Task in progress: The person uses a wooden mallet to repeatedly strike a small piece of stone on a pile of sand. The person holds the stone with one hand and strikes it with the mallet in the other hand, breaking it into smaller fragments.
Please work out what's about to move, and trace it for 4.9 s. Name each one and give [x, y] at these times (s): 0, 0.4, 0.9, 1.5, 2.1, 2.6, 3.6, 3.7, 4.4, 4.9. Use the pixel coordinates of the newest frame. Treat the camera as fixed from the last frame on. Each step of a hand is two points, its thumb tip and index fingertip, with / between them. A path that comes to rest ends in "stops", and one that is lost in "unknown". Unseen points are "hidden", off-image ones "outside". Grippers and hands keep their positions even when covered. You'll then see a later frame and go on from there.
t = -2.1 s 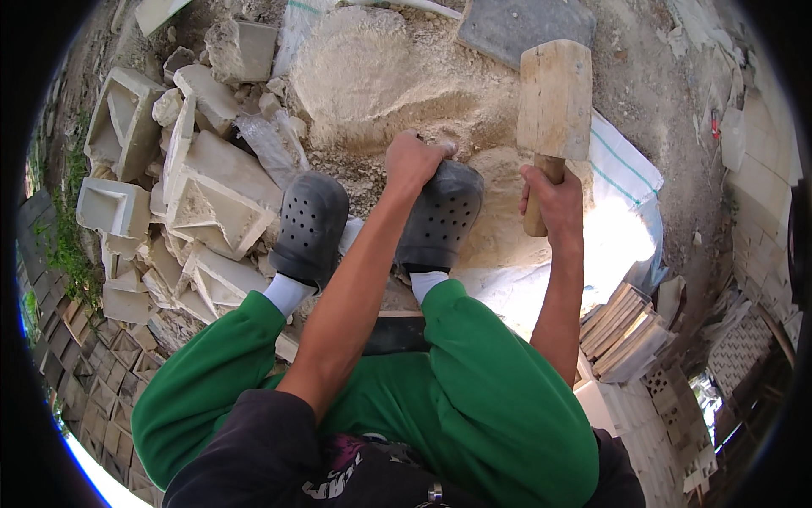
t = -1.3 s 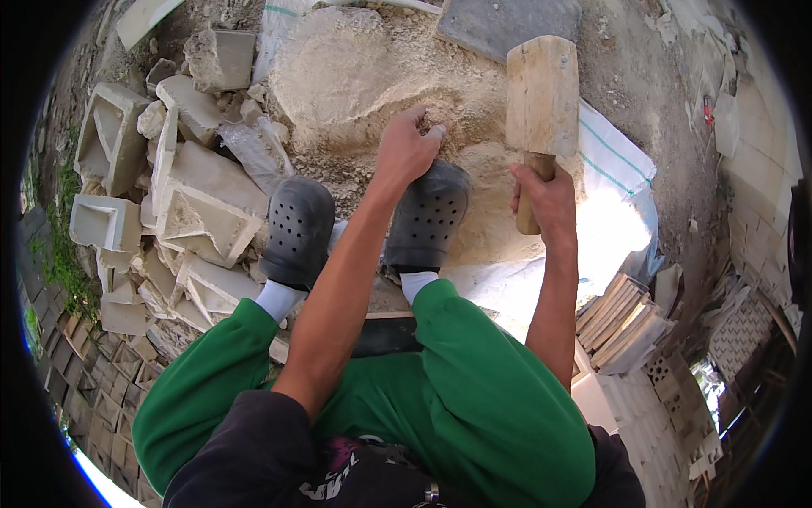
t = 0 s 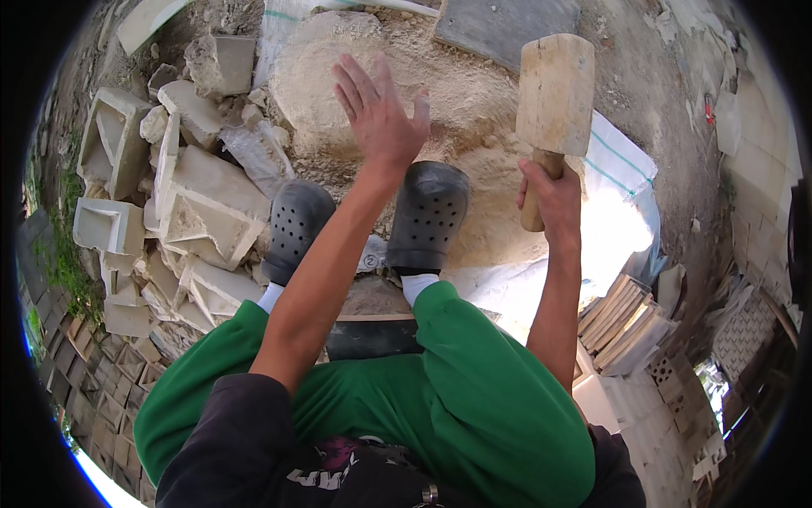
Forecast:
wooden mallet: [553, 116] [559, 119] [559, 116] [583, 115] [595, 118] [557, 107] [511, 105] [512, 104] [514, 108] [544, 103]
left hand: [421, 88]/[379, 52] [430, 82]/[408, 43] [435, 102]/[392, 66] [530, 147]/[516, 124] [526, 128]/[507, 98] [471, 114]/[450, 88] [401, 116]/[380, 129] [392, 115]/[383, 131] [398, 112]/[405, 122] [462, 118]/[433, 76]
right hand: [523, 161]/[528, 170] [527, 162]/[531, 170] [528, 162]/[532, 171] [546, 154]/[549, 163] [559, 154]/[561, 165] [529, 156]/[533, 163] [501, 162]/[509, 165] [501, 163]/[509, 166] [505, 164]/[513, 169] [523, 155]/[529, 162]

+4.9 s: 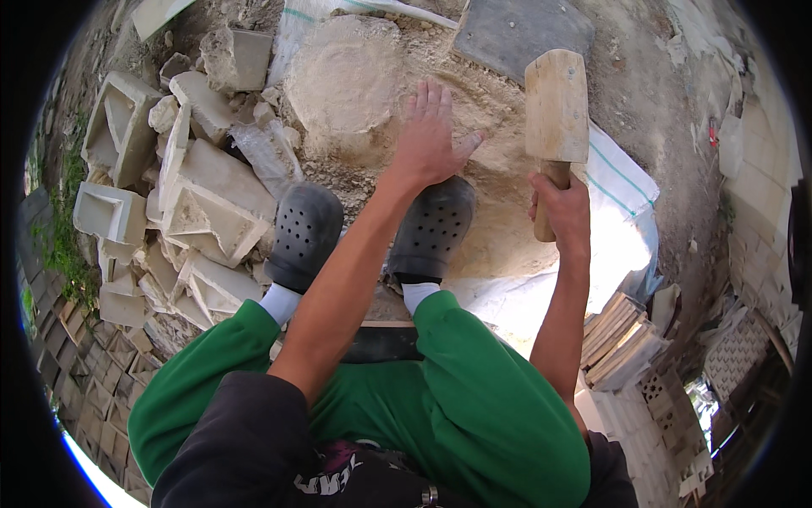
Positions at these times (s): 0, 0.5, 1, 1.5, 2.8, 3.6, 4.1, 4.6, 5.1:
wooden mallet: [556, 124] [549, 126] [548, 126] [529, 123] [396, 90] [388, 98] [393, 86] stops
left hand: [474, 132]/[449, 89] [370, 48]/[331, 21] [394, 93]/[335, 71] [409, 127]/[366, 106] [299, 147]/[298, 126] [338, 104]/[346, 86] [341, 99]/[333, 87] stops
right hand: [532, 174]/[536, 180] [528, 177]/[533, 185] [526, 177]/[532, 185] [511, 176]/[518, 182] [406, 148]/[425, 147] [385, 157]/[402, 153] [374, 140]/[391, 143] [380, 136]/[396, 140] [387, 136]/[399, 140]

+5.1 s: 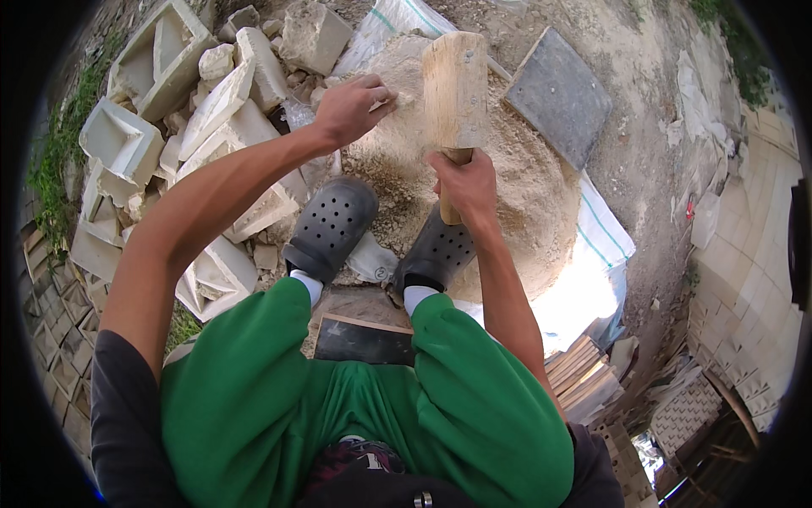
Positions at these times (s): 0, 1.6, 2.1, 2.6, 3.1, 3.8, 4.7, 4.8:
wooden mallet: [454, 110] [461, 97] [462, 94] [439, 101] [477, 115] [466, 112] [457, 113] [434, 112]
small pale stone piece: [392, 100] [397, 105] [393, 103] [375, 115] [384, 107] [397, 96] [388, 100] [384, 102]
left hand: [394, 106]/[393, 97] [387, 110]/[390, 102] [389, 112]/[383, 96] [373, 124]/[367, 108] [392, 136]/[392, 131] [392, 114]/[392, 87] [388, 114]/[383, 97] [386, 113]/[382, 97]
right hand: [435, 156]/[441, 162] [426, 145]/[432, 139] [419, 140]/[430, 130] [424, 147]/[435, 145] [444, 149]/[450, 153] [428, 156]/[448, 144] [424, 156]/[446, 158] [418, 160]/[438, 163]

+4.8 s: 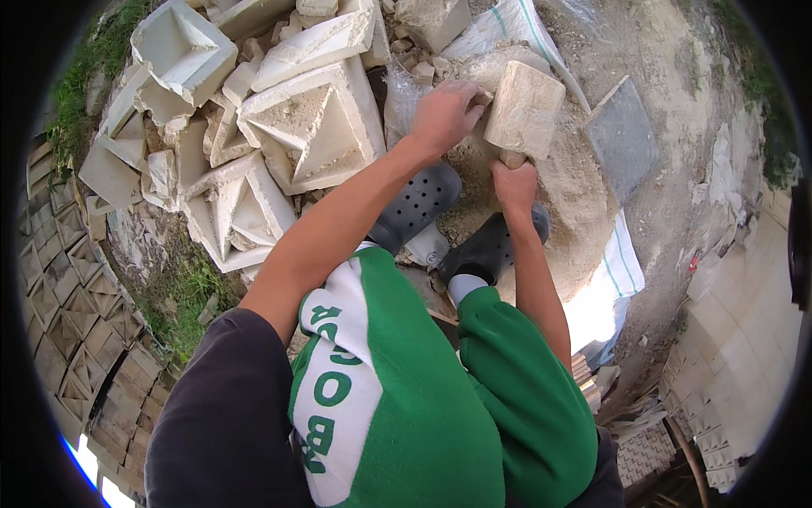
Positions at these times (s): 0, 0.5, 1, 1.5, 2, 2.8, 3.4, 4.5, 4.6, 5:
wooden mallet: [521, 121] [517, 120] [516, 122] [514, 123] [516, 123] [514, 120] [504, 121] [485, 112] [488, 112] [440, 46]
small pale stone piece: [485, 98] [481, 96] [469, 104] [476, 108] [479, 108] [456, 76] [465, 105] [562, 119] [557, 126] [508, 99]
left hand: [484, 109]/[483, 92] [472, 106]/[468, 98] [457, 114]/[467, 99] [472, 117]/[472, 100] [476, 117]/[475, 100] [462, 84]/[450, 70] [474, 113]/[459, 106] [496, 167]/[487, 171] [492, 166]/[484, 171] [436, 107]/[427, 108]
right hand: [495, 159]/[507, 166] [488, 157]/[497, 164] [487, 156]/[500, 161] [470, 157]/[478, 160] [474, 161]/[477, 168] [479, 159]/[480, 159] [524, 166]/[530, 163] [550, 121]/[563, 119] [545, 129]/[559, 124] [500, 110]/[517, 95]

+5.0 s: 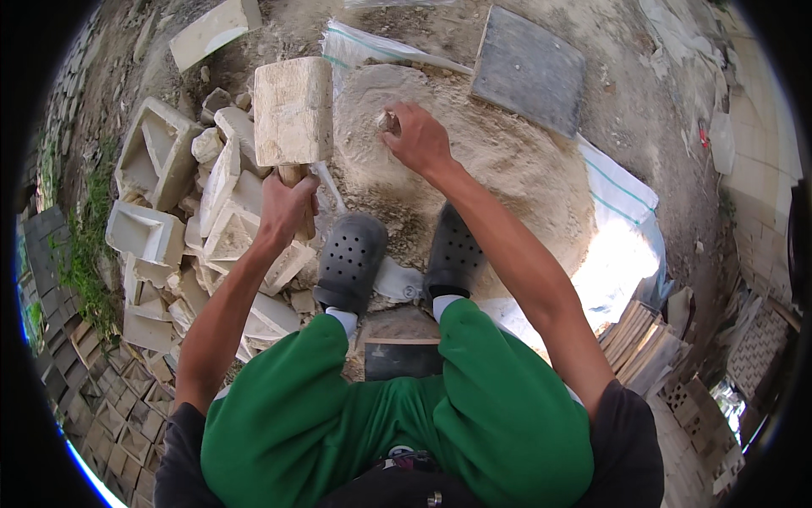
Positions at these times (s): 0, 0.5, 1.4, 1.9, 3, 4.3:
wooden mallet: [293, 127] [380, 133] [339, 122] [356, 133] [343, 130] [338, 138]
left hand: [315, 179]/[312, 183] [361, 187]/[351, 166] [339, 174]/[333, 167] [344, 179]/[334, 162] [334, 174]/[323, 160] [340, 182]/[334, 165]
right hand: [384, 135]/[391, 111] [424, 136]/[443, 109] [431, 138]/[442, 112] [441, 137]/[447, 109] [447, 134]/[460, 106] [445, 133]/[454, 107]

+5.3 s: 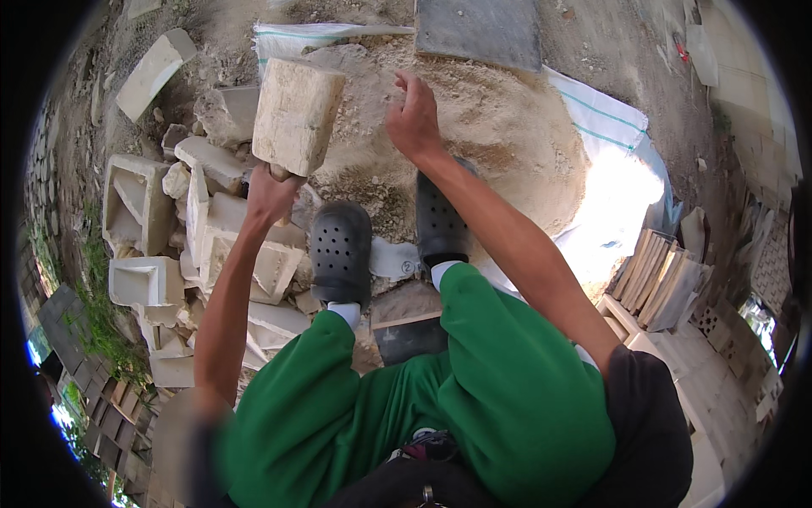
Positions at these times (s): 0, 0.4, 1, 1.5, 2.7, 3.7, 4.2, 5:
wooden mallet: [296, 127] [316, 133] [295, 127] [285, 126] [299, 123] [314, 141] [270, 130] [294, 119]
left hand: [305, 175]/[296, 168] [321, 178]/[308, 172] [314, 184]/[309, 185] [304, 181]/[301, 188] [307, 180]/[300, 177] [310, 196]/[301, 189] [298, 182]/[296, 185] [301, 176]/[297, 188]

